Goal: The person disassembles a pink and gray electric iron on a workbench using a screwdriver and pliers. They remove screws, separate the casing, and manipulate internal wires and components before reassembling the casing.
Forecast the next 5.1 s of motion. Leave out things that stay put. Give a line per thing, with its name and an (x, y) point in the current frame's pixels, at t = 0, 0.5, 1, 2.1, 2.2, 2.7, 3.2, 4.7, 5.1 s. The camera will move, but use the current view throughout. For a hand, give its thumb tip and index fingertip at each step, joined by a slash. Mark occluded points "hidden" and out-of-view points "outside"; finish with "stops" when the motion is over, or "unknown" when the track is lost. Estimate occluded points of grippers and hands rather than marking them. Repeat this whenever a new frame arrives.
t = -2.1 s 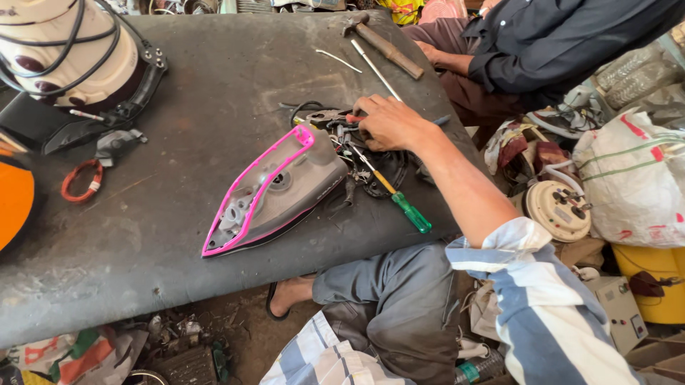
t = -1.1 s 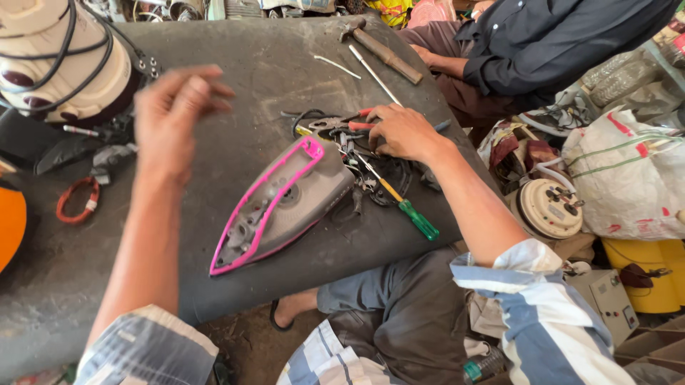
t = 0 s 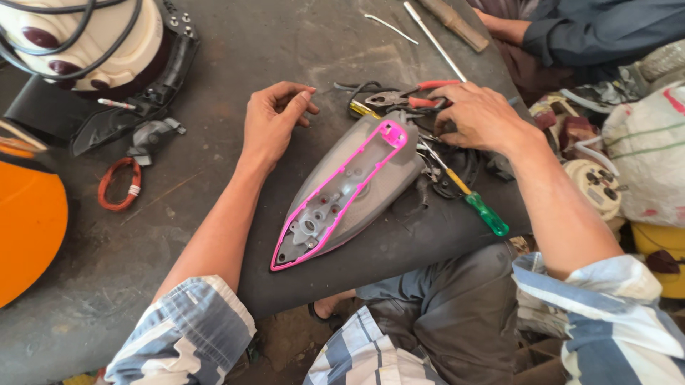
pink and gray electric iron: (348, 189) (349, 194) (315, 198) (285, 185) (282, 183) (297, 170) (294, 167) (285, 162) (286, 162)
small metal screw: hidden hidden hidden (401, 174) (400, 174) (396, 175) (357, 218) hidden (279, 226)
left hand: (307, 95)/(315, 93) (347, 134)/(362, 112) (317, 123)/(332, 96) (276, 93)/(290, 89) (270, 90)/(283, 88) (255, 84)/(265, 87) (252, 80)/(260, 89) (244, 79)/(254, 89) (246, 79)/(254, 89)
right hand: (447, 145)/(442, 136) (444, 193)/(446, 171) (333, 260)/(359, 192) (408, 180)/(413, 173) (406, 177)/(409, 169) (405, 184)/(401, 170) (360, 219)/(357, 208) (283, 228)/(273, 224) (281, 227)/(270, 220)

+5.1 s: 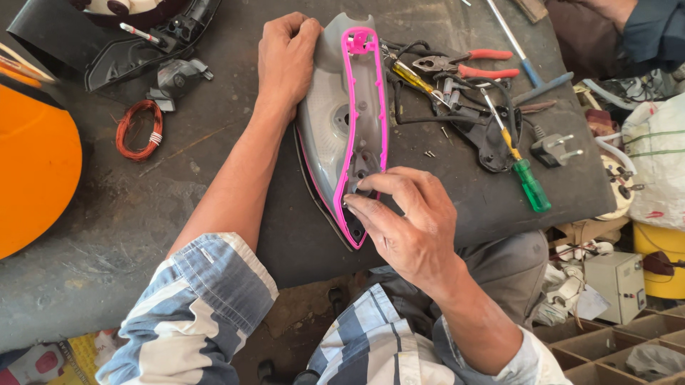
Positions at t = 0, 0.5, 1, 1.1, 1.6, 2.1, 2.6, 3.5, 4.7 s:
green-handled screwdriver: (519, 161) (519, 161) (519, 161) (519, 161) (516, 162) (613, 150) (465, 167) (420, 153) (391, 166)
right hand: (355, 206)/(349, 197) (362, 210)/(357, 197) (376, 207)/(377, 195) (400, 200)/(402, 191) (534, 193)/(552, 169) outside/(678, 161) (589, 167)/(627, 122) (467, 139)/(535, 53) (383, 162)/(428, 57)

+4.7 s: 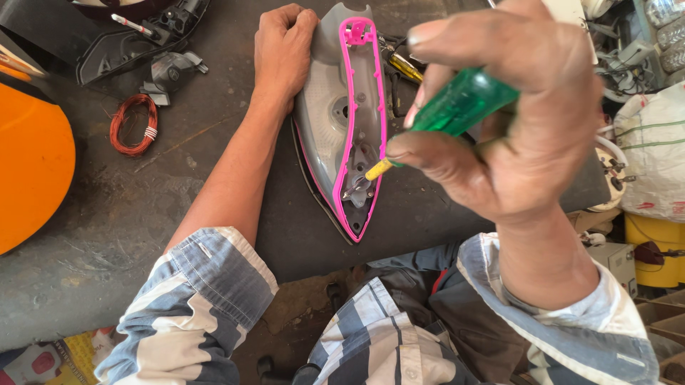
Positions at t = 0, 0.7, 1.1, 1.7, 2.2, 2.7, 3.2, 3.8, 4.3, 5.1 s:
green-handled screwdriver: (394, 159) (381, 146) (387, 141) (390, 142) (396, 148) (395, 154) (398, 149) (399, 151) (394, 156) (399, 146)
right hand: (391, 154)/(441, 42) (392, 149)/(420, 40) (397, 142)/(439, 35) (412, 110)/outside (401, 132)/(434, 44) (397, 147)/(416, 54) (396, 142)/(413, 47) (427, 153)/(418, 78) (417, 171)/(413, 86) (423, 133)/(430, 52)

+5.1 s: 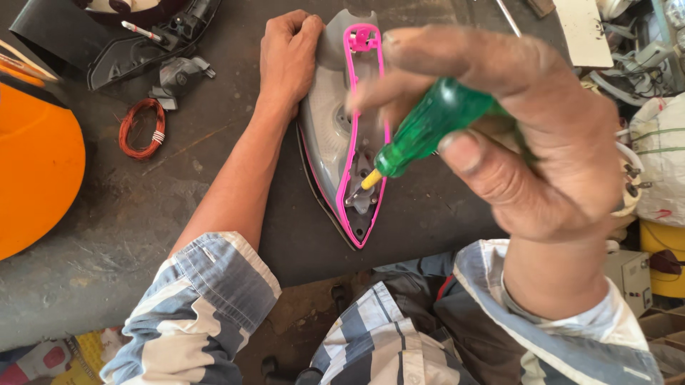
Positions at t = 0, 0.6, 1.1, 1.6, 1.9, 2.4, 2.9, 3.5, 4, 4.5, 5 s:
green-handled screwdriver: (382, 169) (377, 178) (385, 171) (389, 177) (383, 177) (388, 168) (389, 174) (396, 174) (402, 202) (400, 223) (397, 225)
small metal screw: (349, 200) (346, 202) (348, 201) (353, 199) (351, 199) (351, 196) (356, 197) (363, 206) (374, 234) (378, 263) (370, 268)
right hand: (415, 149)/(419, 69) (392, 192)/(396, 102) (400, 163)/(424, 84) (398, 166)/(436, 84) (396, 181)/(412, 93) (406, 164)/(429, 88) (403, 175)/(430, 89) (410, 158)/(427, 64) (416, 195)/(419, 119) (402, 232)/(401, 171) (407, 207)/(407, 149)

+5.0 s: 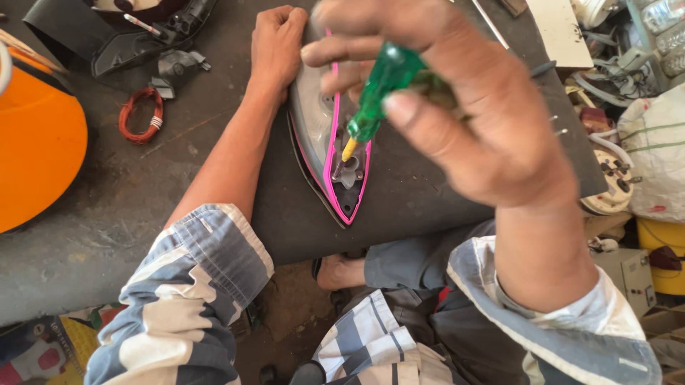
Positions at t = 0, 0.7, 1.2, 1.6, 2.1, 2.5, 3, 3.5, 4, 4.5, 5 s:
green-handled screwdriver: (355, 137) (365, 111) (349, 91) (363, 99) (399, 54) (408, 51) (418, 47) (382, 95) (383, 85) (384, 82) (375, 89)
small metal screw: (335, 178) (340, 167) (340, 167) (341, 167) hidden hidden hidden (350, 166) (349, 167) hidden hidden
left hand: (298, 11)/(298, 34) (303, 14)/(305, 35) (306, 13)/(310, 33) stops
right hand: (364, 122)/(357, 61) (500, 41)/(460, 109) outside/(370, 50) (442, 23)/(398, 85) (437, 36)/(371, 54) (479, 48)/(458, 125) (478, 27)/(439, 104) (461, 24)/(429, 92) (421, 31)/(365, 79) (421, 10)/(362, 39) (406, 23)/(362, 33)

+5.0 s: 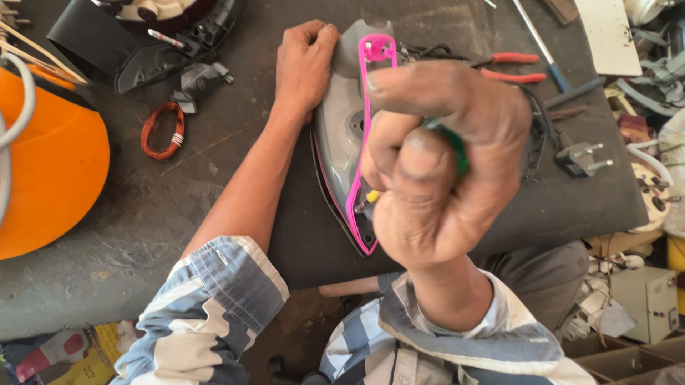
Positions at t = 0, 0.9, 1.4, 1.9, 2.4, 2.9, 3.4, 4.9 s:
pink and gray electric iron: (355, 137) (357, 137) (358, 138) (358, 136) (356, 135) (356, 136) (354, 137) (343, 124)
green-handled screwdriver: (382, 189) (408, 183) (424, 179) (403, 195) (412, 195) (454, 188) (553, 200) (473, 198)
black plastic cover with power cord: (533, 148) (533, 148) (533, 148) (533, 148) (533, 148) (533, 148) (533, 148) (586, 107)
left hand: (330, 27)/(333, 44) (329, 28)/(337, 42) (329, 28)/(337, 41) (330, 29)/(336, 40) (328, 28)/(336, 42) (330, 29)/(337, 40) (324, 31)/(329, 37) (307, 27)/(314, 46)
right hand: (421, 144)/(375, 106) (510, 199)/(486, 258) (494, 208)/(448, 234) (479, 177)/(392, 168) (481, 161)/(399, 140) (458, 180)/(430, 176) (627, 209)/outside (556, 146)/(564, 125)

